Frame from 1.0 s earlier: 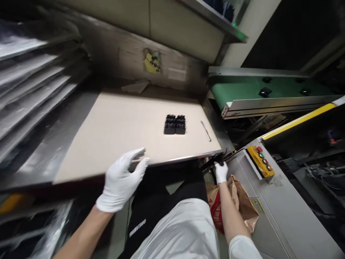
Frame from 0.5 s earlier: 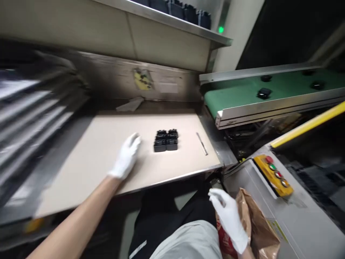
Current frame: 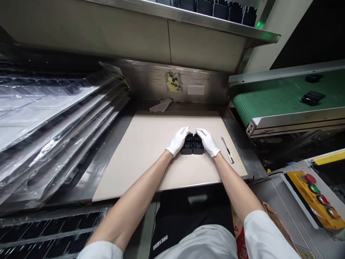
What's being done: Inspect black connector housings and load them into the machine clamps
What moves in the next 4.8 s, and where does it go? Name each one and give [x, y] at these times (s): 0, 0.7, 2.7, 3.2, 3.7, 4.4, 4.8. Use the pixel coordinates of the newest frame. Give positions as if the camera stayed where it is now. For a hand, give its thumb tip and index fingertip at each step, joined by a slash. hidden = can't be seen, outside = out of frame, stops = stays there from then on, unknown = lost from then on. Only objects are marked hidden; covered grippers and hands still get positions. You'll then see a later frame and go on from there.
black connector housing: [314, 78] [314, 78] [314, 78] [310, 83] [332, 152] [209, 220] [202, 215]
black connector housing: [313, 97] [313, 97] hidden hidden hidden [229, 220] [222, 216]
bunch of black connector housings: [192, 144] [196, 154] [193, 151] stops
left hand: [189, 127]/[191, 130] [187, 129]/[189, 134] [298, 84]/[290, 79] [314, 86]/[311, 85] [335, 159]/[322, 141] [221, 231]/[212, 204] [211, 220]/[204, 197]
right hand: [197, 130]/[195, 131] [203, 137]/[199, 138] unknown

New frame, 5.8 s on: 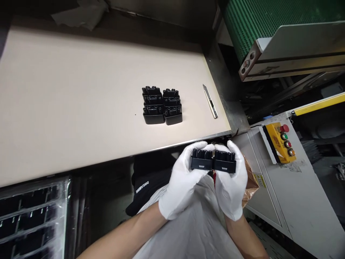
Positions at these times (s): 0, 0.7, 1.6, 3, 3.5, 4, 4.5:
black connector housing: [202, 160] [210, 163] [203, 168] [195, 174] [191, 171] [191, 168] [194, 168]
black connector housing: [225, 162] [236, 166] [227, 170] [211, 172] [206, 171] [204, 169] [208, 170]
left hand: [212, 166]/[203, 145] [224, 172]/[215, 150] [216, 176]/[210, 156] [201, 174]/[201, 152] [199, 176]/[195, 148] [198, 176]/[195, 145] [201, 175]/[194, 147]
right hand: [215, 162]/[228, 143] [227, 166]/[238, 147] [223, 171]/[226, 157] [209, 170]/[206, 151] [205, 177]/[206, 148] [200, 176]/[206, 149] [202, 177]/[212, 151]

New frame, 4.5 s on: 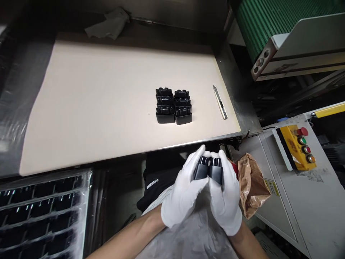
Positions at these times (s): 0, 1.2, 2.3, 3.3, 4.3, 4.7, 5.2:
black connector housing: [202, 168] [196, 185] [193, 180] [196, 178] [188, 181] [189, 181] [194, 182]
black connector housing: [216, 170] [222, 188] [219, 182] [221, 181] [219, 187] [217, 185] [210, 183]
left hand: [209, 175]/[203, 147] [210, 199]/[195, 155] [205, 192]/[190, 152] [209, 188]/[192, 150] [195, 193]/[188, 152] [200, 193]/[190, 152] [197, 176]/[189, 155]
right hand: [210, 178]/[221, 152] [214, 186]/[231, 167] [214, 180]/[233, 161] [217, 178]/[236, 159] [214, 184]/[237, 163] [213, 183]/[236, 163] [209, 181]/[225, 162]

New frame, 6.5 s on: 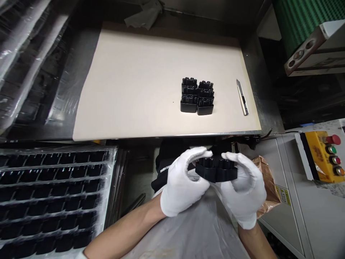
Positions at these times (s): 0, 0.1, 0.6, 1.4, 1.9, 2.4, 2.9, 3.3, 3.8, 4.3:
black connector housing: [206, 169] [205, 169] [203, 171] [191, 174] [184, 166] [183, 176] [180, 177] [181, 175] [185, 179] [158, 141]
black connector housing: [226, 170] [226, 170] [222, 171] [215, 172] [211, 172] [215, 182] [214, 185] [213, 183] [220, 187] [237, 154]
left hand: [202, 169]/[205, 150] [201, 168]/[204, 149] [206, 166]/[203, 148] [202, 183]/[204, 172] [178, 165]/[195, 160] [192, 186]/[195, 168] [194, 190]/[193, 169] [194, 185]/[193, 165] [200, 197]/[199, 169] [168, 144]/[164, 131]
right hand: [222, 172]/[238, 156] [221, 172]/[237, 155] [218, 174]/[233, 155] [217, 164]/[206, 163] [202, 173]/[200, 168] [202, 186]/[197, 175] [201, 189]/[196, 178] [200, 185]/[198, 172] [207, 187]/[206, 171] [224, 156]/[226, 145]

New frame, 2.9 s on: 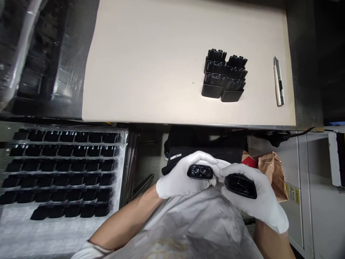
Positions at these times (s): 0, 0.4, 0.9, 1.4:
black connector housing: [200, 172] [200, 169] [206, 175] [184, 131]
black connector housing: [240, 186] [239, 183] [245, 187] [272, 154]
left hand: [216, 188]/[215, 165] [215, 182]/[214, 160] [222, 196]/[221, 165] [198, 136]/[189, 118]
right hand: [222, 187]/[220, 176] [222, 183]/[221, 169] [228, 185]/[230, 168] [254, 154]/[257, 141]

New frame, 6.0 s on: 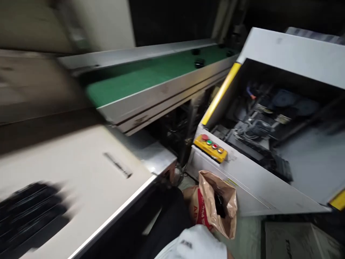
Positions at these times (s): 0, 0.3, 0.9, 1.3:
right hand: [177, 245]/[179, 245] [221, 214]/[220, 212] [279, 110]/[280, 110] [279, 110]/[280, 110]

